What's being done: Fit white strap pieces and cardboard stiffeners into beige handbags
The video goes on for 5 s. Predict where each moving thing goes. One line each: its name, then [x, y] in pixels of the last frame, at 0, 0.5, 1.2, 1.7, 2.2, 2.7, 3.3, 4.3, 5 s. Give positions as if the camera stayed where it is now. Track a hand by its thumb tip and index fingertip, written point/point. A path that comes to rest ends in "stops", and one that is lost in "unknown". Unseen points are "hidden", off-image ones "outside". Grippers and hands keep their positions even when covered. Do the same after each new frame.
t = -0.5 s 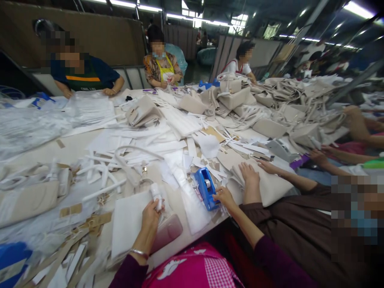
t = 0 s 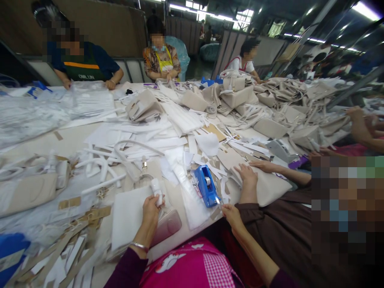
beige handbag: [154, 213] [147, 219] [142, 225] [142, 222] [146, 218] [148, 218] [138, 226] [117, 203] [117, 203]
long beige strap: [127, 146] [127, 146] [127, 146] [127, 146] [127, 146] [127, 146] [127, 146] [130, 160] [135, 166]
left hand: [160, 195]/[157, 196] [156, 197]/[151, 199] [154, 196]/[149, 200] [155, 196]/[151, 200] [157, 195]/[155, 197] [157, 195]/[155, 195] [143, 213]/[140, 203] [104, 186]/[103, 185] [109, 160]/[119, 161]
right hand: [221, 205]/[222, 210] [190, 213]/[195, 219] [154, 197]/[156, 198] [164, 197]/[161, 194] [160, 195]/[159, 185] [157, 195]/[161, 186] [153, 196]/[158, 185] [108, 169]/[111, 169] [125, 140]/[121, 149]

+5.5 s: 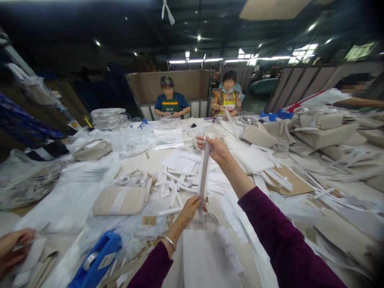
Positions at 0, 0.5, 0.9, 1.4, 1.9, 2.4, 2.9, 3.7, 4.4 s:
long beige strap: [204, 176] [177, 153] [160, 160] [170, 162] [191, 163] [194, 144] [210, 112] [202, 223] [192, 207]
left hand: [203, 200]/[207, 202] [160, 148]/[169, 141] [119, 172]/[139, 160] [125, 206]/[155, 186] [174, 200]/[193, 184] [191, 189]/[206, 178] [210, 209]/[212, 206] [188, 230]/[200, 243] [205, 241]/[204, 237]
right hand: [204, 137]/[203, 137] [178, 175]/[174, 174] [153, 201]/[148, 173] [146, 213]/[149, 169] [106, 169]/[133, 168] [131, 93]/[149, 101] [183, 94]/[177, 107] outside [218, 239]/[215, 251]

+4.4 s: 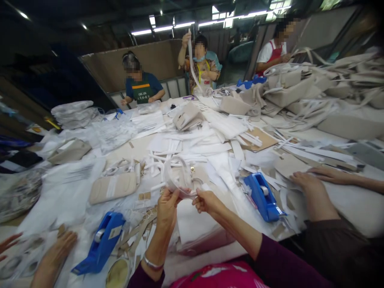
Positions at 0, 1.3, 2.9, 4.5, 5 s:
long beige strap: [177, 176] [181, 178] [183, 204] [186, 207] [186, 207]
left hand: [179, 190]/[180, 189] [178, 184]/[184, 178] [178, 195]/[186, 197] unknown
right hand: [195, 190]/[194, 198] [188, 194]/[189, 201] [183, 214]/[184, 208] [186, 214]/[187, 214] [184, 214]/[185, 213]

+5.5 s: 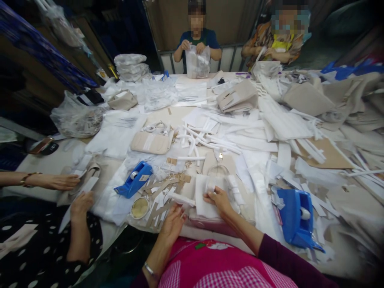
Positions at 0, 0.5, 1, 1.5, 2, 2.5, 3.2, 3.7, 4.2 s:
white foam sheet: [181, 199] [204, 239] [218, 238] [222, 228] [222, 211] [208, 184] [206, 186] [206, 186] [208, 190]
left hand: [183, 210]/[181, 203] [201, 226]/[207, 223] [203, 224]/[219, 217] [202, 218]/[210, 207] [211, 210]/[215, 210] [209, 194]/[208, 189] [211, 193]/[209, 189] [207, 190]/[211, 188] [209, 189]/[211, 188]
right hand: [208, 193]/[209, 190] [209, 191]/[209, 187] [209, 189]/[209, 186] [207, 191]/[208, 187] [208, 192]/[207, 189] [208, 194]/[205, 191] [210, 200]/[208, 199] [208, 185]/[209, 185] [214, 192]/[214, 189]

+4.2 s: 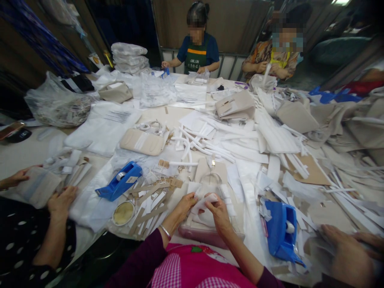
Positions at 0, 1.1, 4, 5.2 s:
left hand: [201, 199]/[203, 198] [200, 203]/[201, 201] [197, 200]/[191, 195] [198, 200]/[197, 201]
right hand: [206, 203]/[207, 200] [202, 191]/[203, 192] [209, 210]/[212, 209] [206, 209]/[204, 202]

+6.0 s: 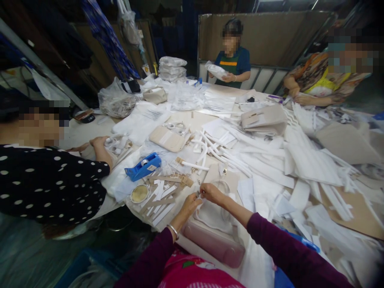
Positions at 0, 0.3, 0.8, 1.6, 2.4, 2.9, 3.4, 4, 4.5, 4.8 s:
white foam sheet: [200, 194] [200, 196] [199, 198] [200, 199] [206, 198] [208, 199] [206, 199] [203, 197] [204, 200] [207, 197]
left hand: [204, 201]/[204, 199] [205, 199]/[203, 200] [205, 201]/[203, 201] [203, 200]/[202, 200] [207, 199]/[204, 196] [209, 202]/[204, 197] [207, 200]/[202, 196] [206, 204]/[203, 190] [205, 203]/[203, 199] [206, 202]/[203, 198]
right hand: [204, 196]/[202, 197] [205, 196]/[201, 192] [202, 196]/[201, 197] [205, 200]/[199, 200] outside outside outside [206, 203]/[208, 204] [207, 210]/[210, 207] [206, 207]/[209, 202]

